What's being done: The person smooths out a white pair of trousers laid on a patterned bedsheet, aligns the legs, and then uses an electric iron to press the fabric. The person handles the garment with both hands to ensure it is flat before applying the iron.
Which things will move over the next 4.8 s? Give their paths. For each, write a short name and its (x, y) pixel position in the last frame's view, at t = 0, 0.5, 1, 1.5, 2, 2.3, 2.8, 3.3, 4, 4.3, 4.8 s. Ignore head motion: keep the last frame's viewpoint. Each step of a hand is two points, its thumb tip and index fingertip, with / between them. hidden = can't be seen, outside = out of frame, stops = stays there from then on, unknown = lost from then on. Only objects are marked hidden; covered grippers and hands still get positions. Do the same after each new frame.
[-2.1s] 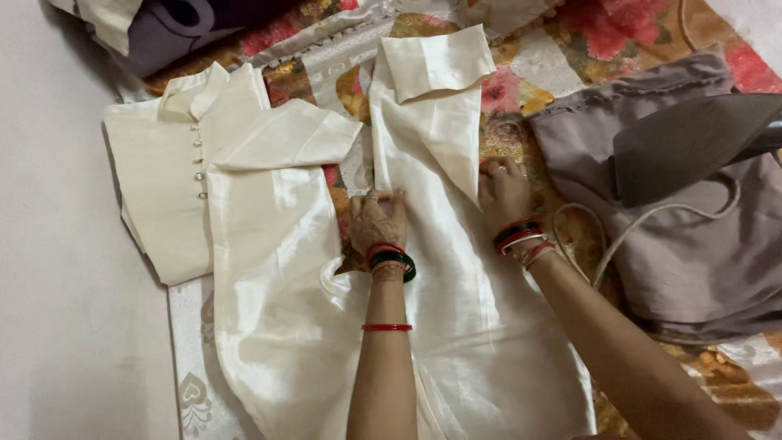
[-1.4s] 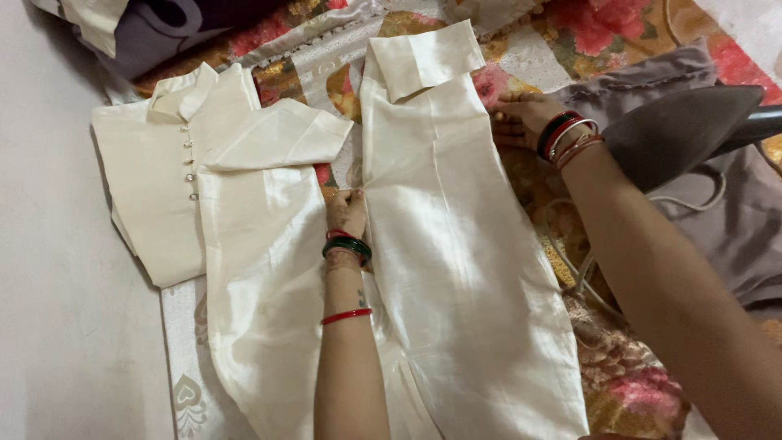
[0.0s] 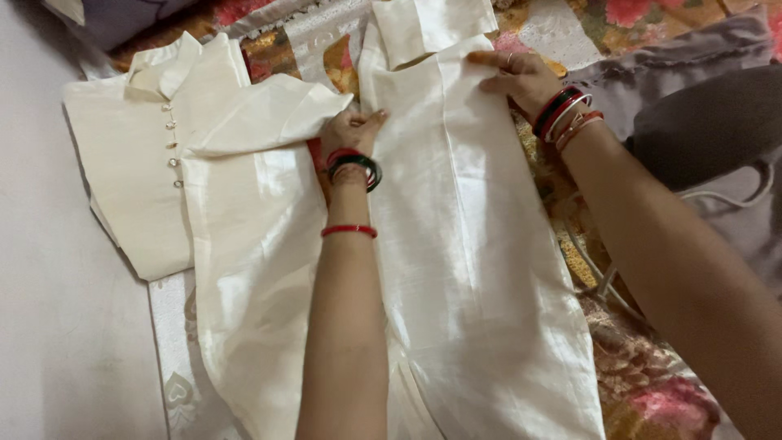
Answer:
left hand: (383, 117)/(365, 127) (380, 112)/(377, 116) (378, 111)/(375, 111) (356, 109)/(359, 111) (356, 113)/(358, 116) (354, 110)/(358, 113) (352, 111)/(357, 113) (364, 99)/(362, 118) (368, 110)/(360, 111) (362, 113)/(357, 108) (351, 108)/(345, 98)
right hand: (482, 92)/(469, 58) (474, 91)/(461, 51) (487, 74)/(475, 91) (462, 80)/(446, 96) (466, 50)/(442, 75) (454, 68)/(462, 92) (460, 48)/(463, 70) (467, 42)/(481, 46) (470, 28)/(468, 37) (474, 27)/(485, 16) (432, 175)/(435, 129)

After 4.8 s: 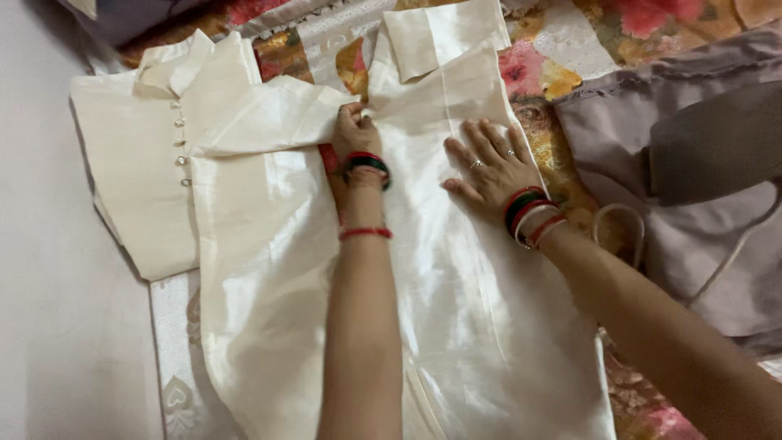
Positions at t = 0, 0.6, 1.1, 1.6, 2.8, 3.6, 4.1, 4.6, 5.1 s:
white satin trousers: (422, 271) (392, 294) (411, 316) (410, 319) (411, 320) (395, 320) (389, 306) (387, 313) (393, 286)
left hand: (365, 115)/(359, 104) (445, 224)/(428, 186) (368, 310)/(359, 306) (394, 274)/(366, 265) (376, 318)/(367, 302) (472, 318)/(442, 282) (449, 260)/(421, 225) (452, 217)/(425, 183) (461, 151)/(441, 116)
right hand: (447, 184)/(452, 138) (440, 244)/(428, 208) (465, 225)/(468, 177) (464, 225)/(467, 179) (466, 226)/(469, 182) (495, 304)/(498, 256) (487, 251)/(481, 210) (434, 199)/(426, 164) (463, 121)/(465, 79)

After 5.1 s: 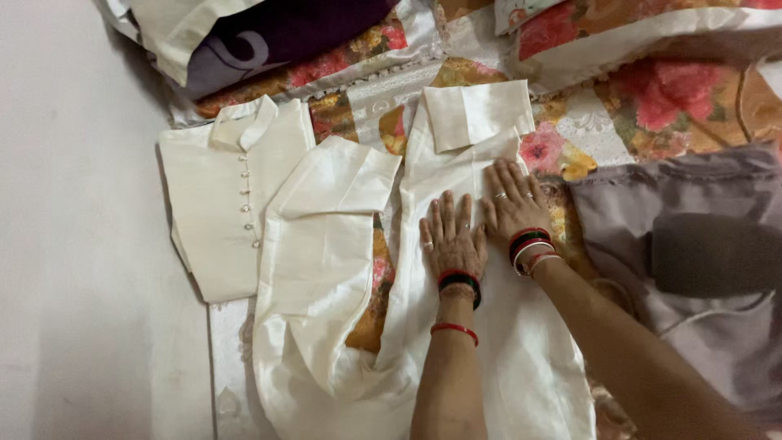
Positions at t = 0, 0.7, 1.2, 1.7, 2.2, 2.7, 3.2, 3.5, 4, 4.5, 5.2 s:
white satin trousers: (409, 345) (413, 333) (416, 331) (409, 326) (410, 330) (409, 330) (410, 332) (404, 330) (441, 312) (465, 300) (460, 286)
left hand: (481, 228)/(465, 196) (478, 224)/(452, 190) (482, 224)/(451, 190) (481, 221)/(448, 187) (479, 220)/(447, 186) (478, 222)/(447, 186) (477, 221)/(443, 188) (478, 221)/(444, 191) (412, 125)/(397, 99) (443, 128)/(430, 99) (449, 127)/(423, 99)
right hand: (485, 199)/(490, 163) (440, 22)/(448, 2) (417, 173)/(416, 137) (420, 119)/(401, 107) (411, 107)/(399, 102) (390, 110)/(379, 101) (423, 120)/(427, 84) (442, 144)/(456, 107) (459, 122)/(454, 100) (453, 116)/(453, 87) outside

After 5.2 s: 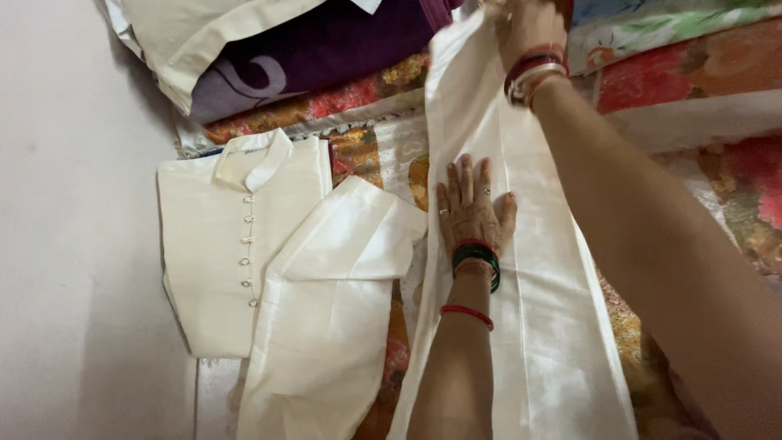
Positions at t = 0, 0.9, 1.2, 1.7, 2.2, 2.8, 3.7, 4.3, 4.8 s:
white satin trousers: (501, 397) (501, 381) (497, 373) (500, 378) (495, 371) (499, 364) outside outside outside
left hand: (510, 196)/(482, 157) (509, 193)/(466, 156) (509, 189)/(465, 153) (510, 193)/(465, 153) (510, 192)/(467, 154) (509, 188)/(467, 150) (505, 209)/(483, 173) (505, 356)/(483, 309) outside
right hand: (503, 19)/(513, 16) (455, 81)/(452, 46) (445, 48)/(450, 43) (453, 94)/(447, 65) (432, 95)/(444, 48) (440, 105)/(450, 63) (514, 191)/(523, 154) (509, 341)/(514, 298) outside/(554, 429)

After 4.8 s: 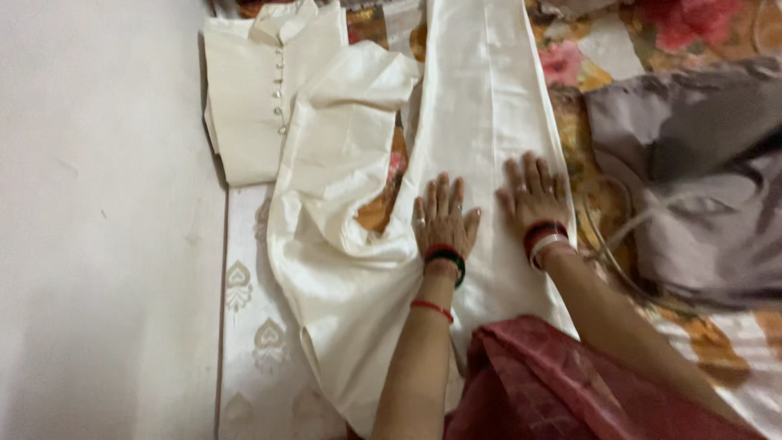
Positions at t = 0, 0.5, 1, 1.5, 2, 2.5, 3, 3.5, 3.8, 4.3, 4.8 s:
white satin trousers: (409, 232) (430, 243) (446, 267) (445, 277) (466, 279) (464, 266) (457, 263) (446, 269) (450, 258) (449, 247) (451, 236)
grey electric iron: (723, 128) (723, 128) (723, 128) (723, 128) (723, 128) (747, 115) (629, 238) (582, 300) (577, 303) (550, 290) (514, 288)
left hand: (477, 211)/(458, 179) (499, 296)/(485, 260) (527, 375)/(504, 328) (523, 429)/(505, 375) (578, 388)/(552, 336) (583, 392)/(558, 335) (568, 380)/(547, 325) outside/(522, 386) (537, 438)/(530, 389) outside/(539, 398) (543, 428)/(523, 404)
right hand: (502, 195)/(513, 165) (505, 277)/(514, 243) (528, 361)/(534, 317) (534, 406)/(531, 362) (663, 331)/(662, 313) outside (652, 278)/(694, 212) (586, 342)/(622, 301) (572, 345)/(598, 299) (536, 317)/(568, 276) (503, 315)/(525, 281)

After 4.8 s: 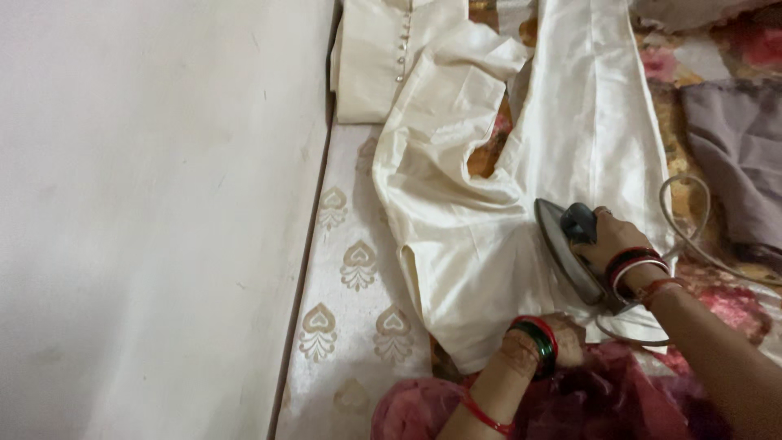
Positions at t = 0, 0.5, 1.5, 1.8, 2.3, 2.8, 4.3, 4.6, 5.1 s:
white satin trousers: (528, 183) (529, 188) (529, 192) (525, 189) (521, 193) (520, 192) (537, 197) stops
grey electric iron: (574, 248) (578, 240) (575, 258) (565, 208) (566, 222) (542, 181) (630, 295) (621, 291) (651, 305)
left hand: (598, 363)/(575, 349) (607, 370)/(569, 360) (617, 376)/(580, 368) (612, 368)/(565, 366) (608, 347)/(563, 356) (581, 283)/(566, 245) (578, 329)/(540, 249) (584, 346)/(545, 260) (584, 348)/(544, 263)
right hand: (574, 246)/(597, 221) (576, 238)/(599, 215) (576, 252)/(593, 226) (564, 201)/(581, 181) (565, 215)/(581, 194) (540, 172)/(557, 151) (658, 301)/(642, 285) (635, 302)/(627, 276) (675, 316)/(667, 292)

